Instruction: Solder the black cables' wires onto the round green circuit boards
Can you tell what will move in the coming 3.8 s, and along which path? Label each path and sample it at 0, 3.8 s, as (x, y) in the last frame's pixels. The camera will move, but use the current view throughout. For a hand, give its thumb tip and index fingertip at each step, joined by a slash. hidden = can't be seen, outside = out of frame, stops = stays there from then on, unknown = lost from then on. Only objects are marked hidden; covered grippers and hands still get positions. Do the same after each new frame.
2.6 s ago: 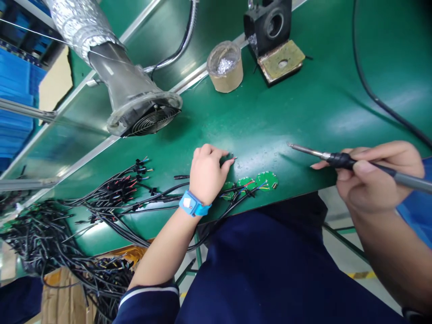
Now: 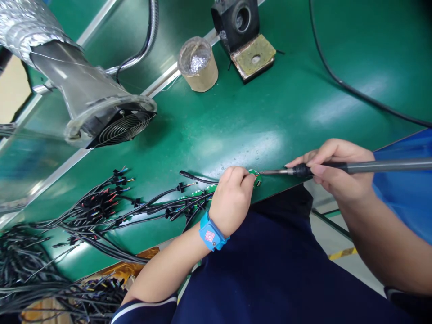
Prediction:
left hand: (254, 181)/(254, 182) (76, 250)/(98, 249)
right hand: (308, 168)/(313, 167) outside

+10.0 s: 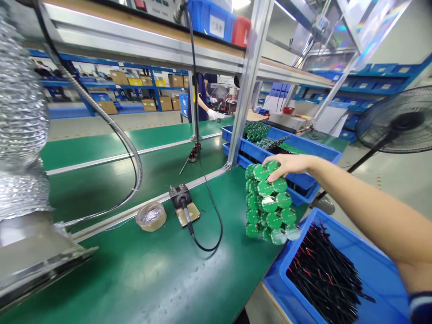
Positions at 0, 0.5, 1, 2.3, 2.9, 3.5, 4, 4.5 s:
stack of green circuit board panels: (269, 203) (250, 215) (247, 213) (237, 234) stops
strip of round green circuit boards: hidden hidden hidden (70, 322) outside stops
right hand: (267, 180)/(262, 169) (239, 191)/(239, 192) (237, 207)/(246, 196) (181, 286)/(183, 278) (239, 214)/(255, 203) outside/(164, 317) outside (229, 246)/(232, 237)

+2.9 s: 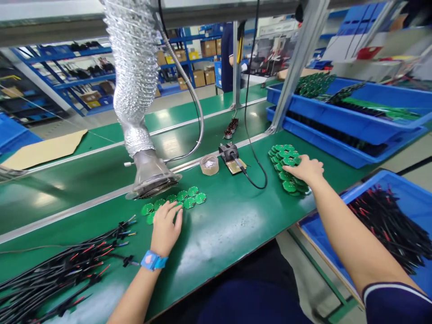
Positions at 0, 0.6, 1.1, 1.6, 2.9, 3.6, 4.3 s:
strip of round green circuit boards: hidden (224, 227) (205, 243) (182, 229) (180, 209) stops
strip of round green circuit boards: hidden (239, 224) (226, 254) (195, 241) (191, 214) stops
strip of round green circuit boards: hidden hidden hidden hidden (234, 260) (212, 262) (195, 242)
left hand: (180, 212)/(181, 207) (215, 201)/(222, 205) (203, 211)/(206, 230) (197, 245)/(187, 222) unknown
right hand: (283, 167)/(301, 158) (227, 212)/(229, 212) (224, 219)/(222, 241) (276, 182)/(277, 180) (232, 223)/(228, 243) (283, 174)/(292, 169) (291, 171)/(297, 174)

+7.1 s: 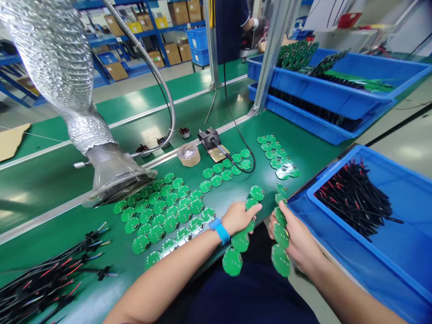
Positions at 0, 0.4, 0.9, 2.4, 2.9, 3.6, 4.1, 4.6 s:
strip of round green circuit boards: (243, 217) (243, 182) (242, 181) (233, 191) hidden hidden hidden hidden
strip of round green circuit boards: (281, 230) (254, 202) (248, 194) (236, 205) hidden hidden hidden hidden
strip of round green circuit boards: hidden hidden hidden (193, 266) (181, 266) stops
right hand: (275, 203)/(271, 217) (262, 197)/(259, 206) (272, 152)/(282, 150) unknown

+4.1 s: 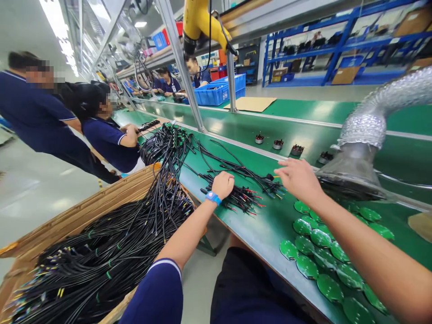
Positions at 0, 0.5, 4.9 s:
bunch of long black cables: (238, 168) (240, 169) (212, 160)
left hand: (232, 179)/(232, 177) (233, 171)/(231, 167) (117, 270)/(115, 264)
right hand: (276, 174)/(274, 179) (258, 167)/(261, 175) unknown

